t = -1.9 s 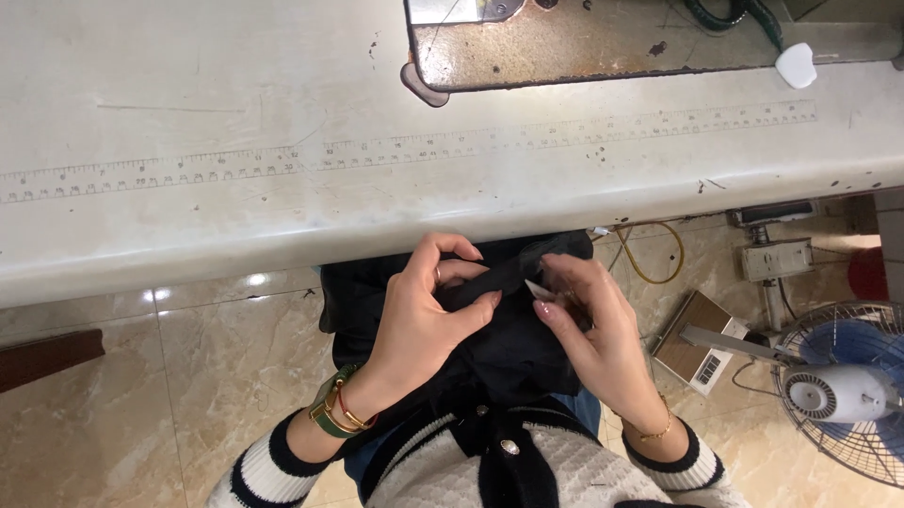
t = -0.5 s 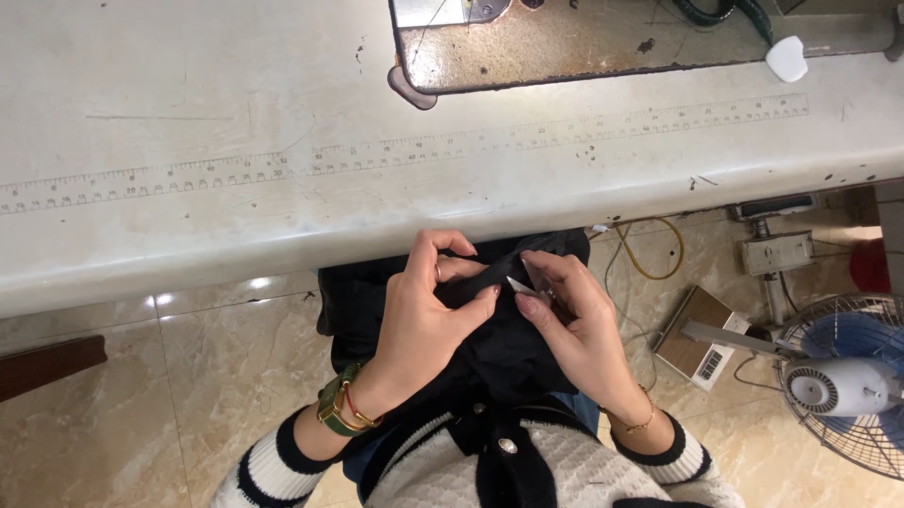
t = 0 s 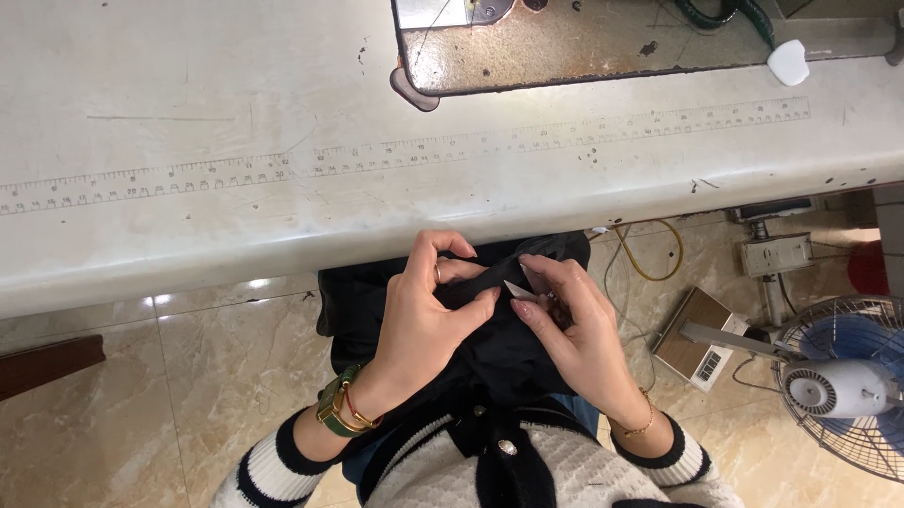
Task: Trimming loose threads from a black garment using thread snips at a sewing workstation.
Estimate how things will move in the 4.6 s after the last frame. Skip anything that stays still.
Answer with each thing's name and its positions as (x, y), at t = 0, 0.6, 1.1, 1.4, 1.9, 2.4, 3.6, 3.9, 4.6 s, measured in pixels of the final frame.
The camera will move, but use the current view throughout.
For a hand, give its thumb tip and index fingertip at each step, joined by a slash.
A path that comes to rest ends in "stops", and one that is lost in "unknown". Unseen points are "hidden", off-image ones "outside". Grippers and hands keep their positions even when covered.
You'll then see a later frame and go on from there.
black garment: (487, 343) (488, 342) (473, 347) (456, 381) (429, 370) (428, 359) (426, 355) (427, 356) (448, 364)
thread snips: (534, 292) (566, 303) (583, 297) (521, 372) (497, 337) (514, 307) (461, 282) (459, 284) (509, 294)
left hand: (490, 292)/(468, 258) (491, 297)/(467, 265) (437, 332)/(414, 292) (440, 375)/(420, 324) (428, 337)/(434, 315) (412, 315)/(422, 318) (402, 291)/(409, 300) (404, 292)/(412, 302) (433, 345)/(427, 327)
right hand: (519, 299)/(526, 255) (514, 299)/(533, 257) (549, 272)/(559, 281) (464, 366)/(460, 321) (461, 315)/(465, 311) (474, 293)/(472, 302) (456, 291)/(461, 271) (453, 292)/(459, 271) (481, 292)/(469, 265)

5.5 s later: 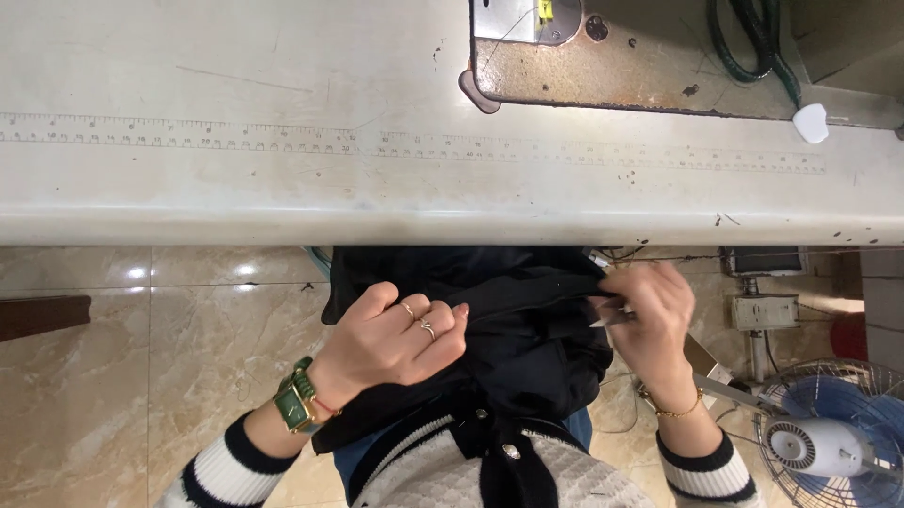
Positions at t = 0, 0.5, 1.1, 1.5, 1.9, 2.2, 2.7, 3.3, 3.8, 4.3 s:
thread snips: (613, 313) (647, 303) (528, 322) (512, 309) (515, 309) (517, 310) (554, 309) (602, 308) (569, 322) (545, 335)
left hand: (460, 312)/(446, 326) (465, 312)/(452, 316) (463, 312)/(448, 330) (465, 308)/(453, 330) (467, 307)/(453, 332) (472, 308)/(457, 331) (470, 306)/(457, 331) (484, 296)/(453, 327) (490, 303)/(452, 330) (477, 293)/(493, 283)
right hand: (593, 281)/(597, 287) (632, 306)/(656, 294) (521, 333)/(514, 335) (505, 319)/(501, 327) (508, 318)/(504, 327) (508, 317)/(504, 326) (516, 311)/(510, 297) (563, 286)/(560, 274) (513, 309)/(513, 272) (520, 307)/(516, 303)

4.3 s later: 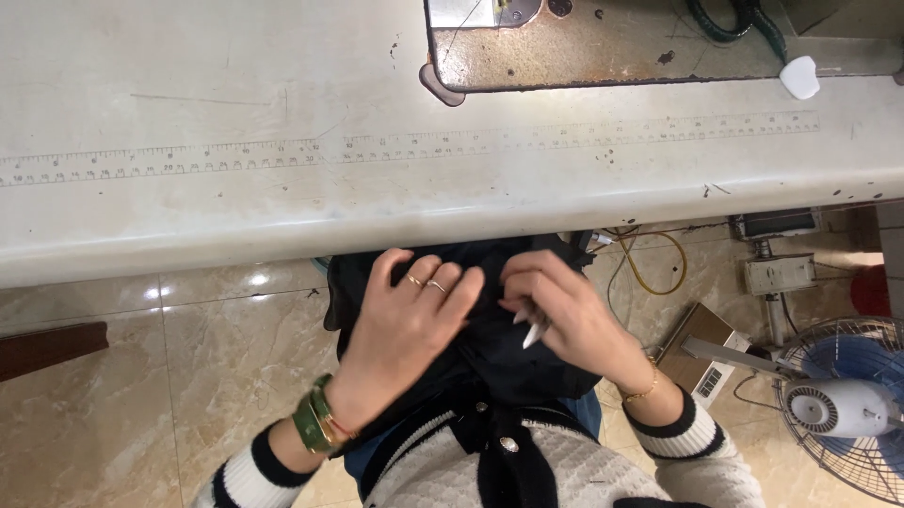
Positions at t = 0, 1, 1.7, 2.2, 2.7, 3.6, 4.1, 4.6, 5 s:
thread snips: (533, 325) (547, 310) (568, 299) (545, 308) (536, 306) (569, 308) (568, 299) (562, 284) (548, 296)
left hand: (458, 288)/(473, 277) (460, 319)/(438, 319) (493, 289)/(491, 301) (486, 281)/(501, 274) (487, 286)/(496, 266) (487, 287)/(499, 266) (484, 290)/(497, 268) (477, 298)/(468, 320) (477, 322)/(468, 335)
right hand: (506, 297)/(500, 294) (523, 300)/(519, 271) (542, 280)/(532, 271) (531, 328)/(538, 282) (522, 325)/(529, 281) (525, 312)/(538, 273) (542, 283)/(544, 288) (565, 264)/(553, 255) (524, 290)/(513, 262)

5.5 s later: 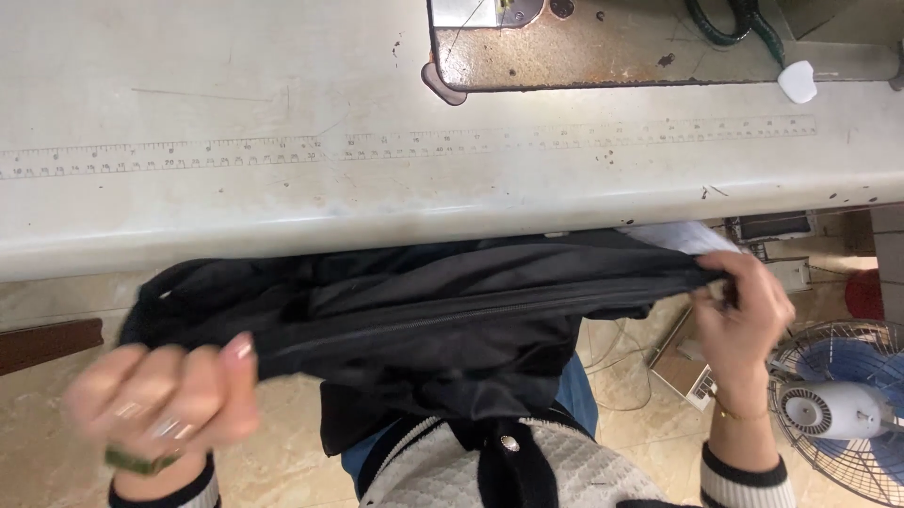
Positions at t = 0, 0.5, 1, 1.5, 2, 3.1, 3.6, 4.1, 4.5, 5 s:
black garment: (438, 322) (456, 319) (452, 328) (450, 316) (451, 315) (453, 307) (468, 333) (470, 331) (474, 332) (467, 342)
thread snips: (718, 292) (664, 316) (571, 306) (496, 319) (497, 317) (508, 344) (579, 292) (518, 328) (525, 323) (553, 304)
left hand: (235, 345)/(238, 353) (403, 351)/(399, 309) (441, 333)/(431, 357) (448, 324)/(436, 354) (448, 322)/(437, 352) (455, 311)/(438, 341) (463, 313)/(440, 341) (463, 306)/(443, 336) (463, 300)/(446, 327) (490, 302)/(487, 285)
right hand: (714, 283)/(706, 263) (648, 320)/(662, 310) (566, 326)/(575, 264) (487, 339)/(479, 289) (488, 338)/(481, 287) (487, 319)/(482, 309) (545, 266)/(539, 258) (488, 297)/(483, 298) (500, 289)/(490, 287) (531, 303)/(525, 299)

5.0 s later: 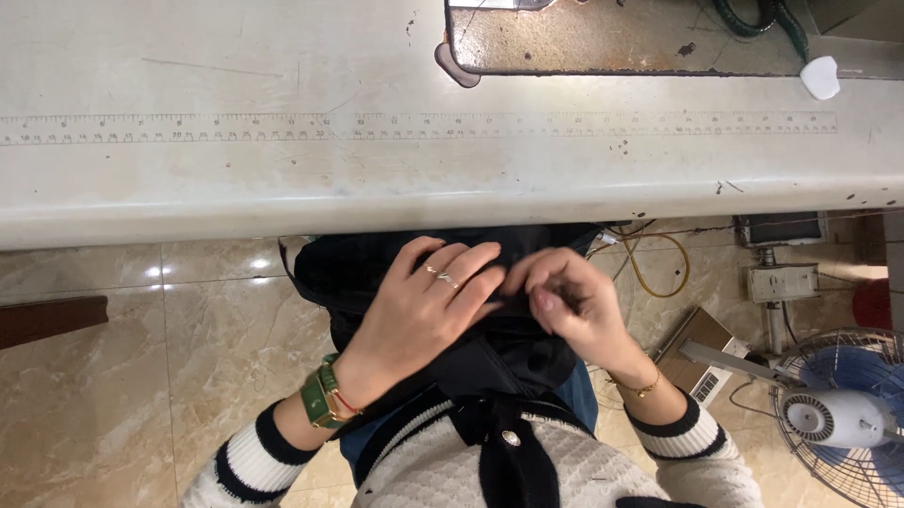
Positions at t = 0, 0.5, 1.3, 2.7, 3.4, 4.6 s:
black garment: (473, 327) (475, 307) (487, 316) stops
thread snips: (562, 294) (600, 273) (583, 286) (536, 302) (530, 303) (561, 287)
left hand: (499, 287)/(496, 270) (476, 326)/(455, 317) (503, 290)/(496, 301) (507, 279)/(495, 307) (510, 277)/(495, 305) (499, 264)/(490, 304)
right hand: (539, 291)/(533, 287) (597, 269)/(591, 259) (557, 267)/(555, 268) (524, 305)/(538, 281) (518, 310)/(528, 280) (570, 271)/(557, 283)

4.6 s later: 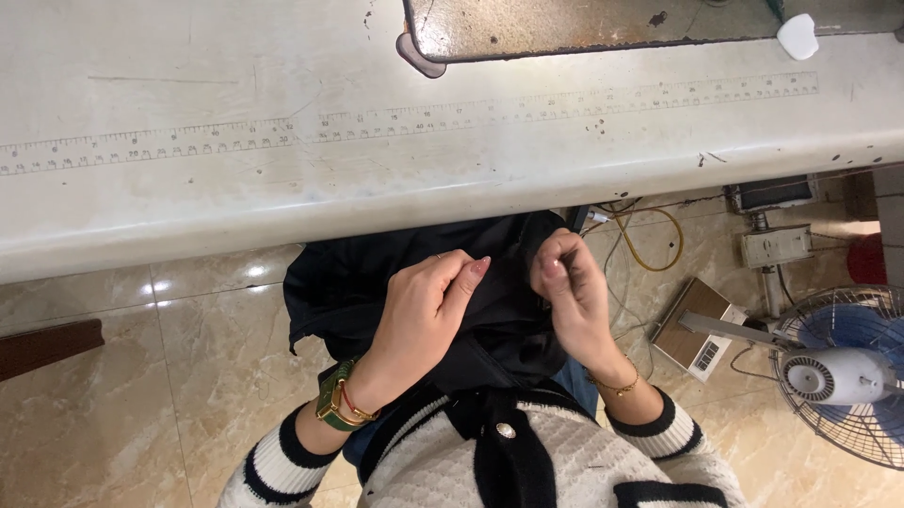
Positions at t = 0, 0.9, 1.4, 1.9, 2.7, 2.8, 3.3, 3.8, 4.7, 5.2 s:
black garment: (473, 308) (480, 314) (466, 280) (474, 289) (476, 304) (478, 303) (472, 303) stops
thread snips: (548, 275) (559, 292) (557, 290) (588, 278) (570, 280) (570, 270) (545, 301) (536, 296) stops
left hand: (481, 258)/(476, 299) (494, 284)/(480, 278) (477, 307)/(471, 315) (466, 294)/(449, 313) (488, 268)/(490, 253) (489, 268)/(489, 251) (474, 250)/(471, 288) (484, 276)/(488, 264) (471, 272)/(488, 259) (470, 270)/(489, 259)
right hand: (555, 258)/(544, 271) (532, 268)/(538, 271) (534, 264)/(546, 280) (586, 273)/(549, 261) (535, 256)/(521, 263) (535, 254)/(521, 259) (536, 292)/(508, 261) (523, 287)/(503, 251) (514, 291)/(503, 250) (514, 295)/(504, 252)

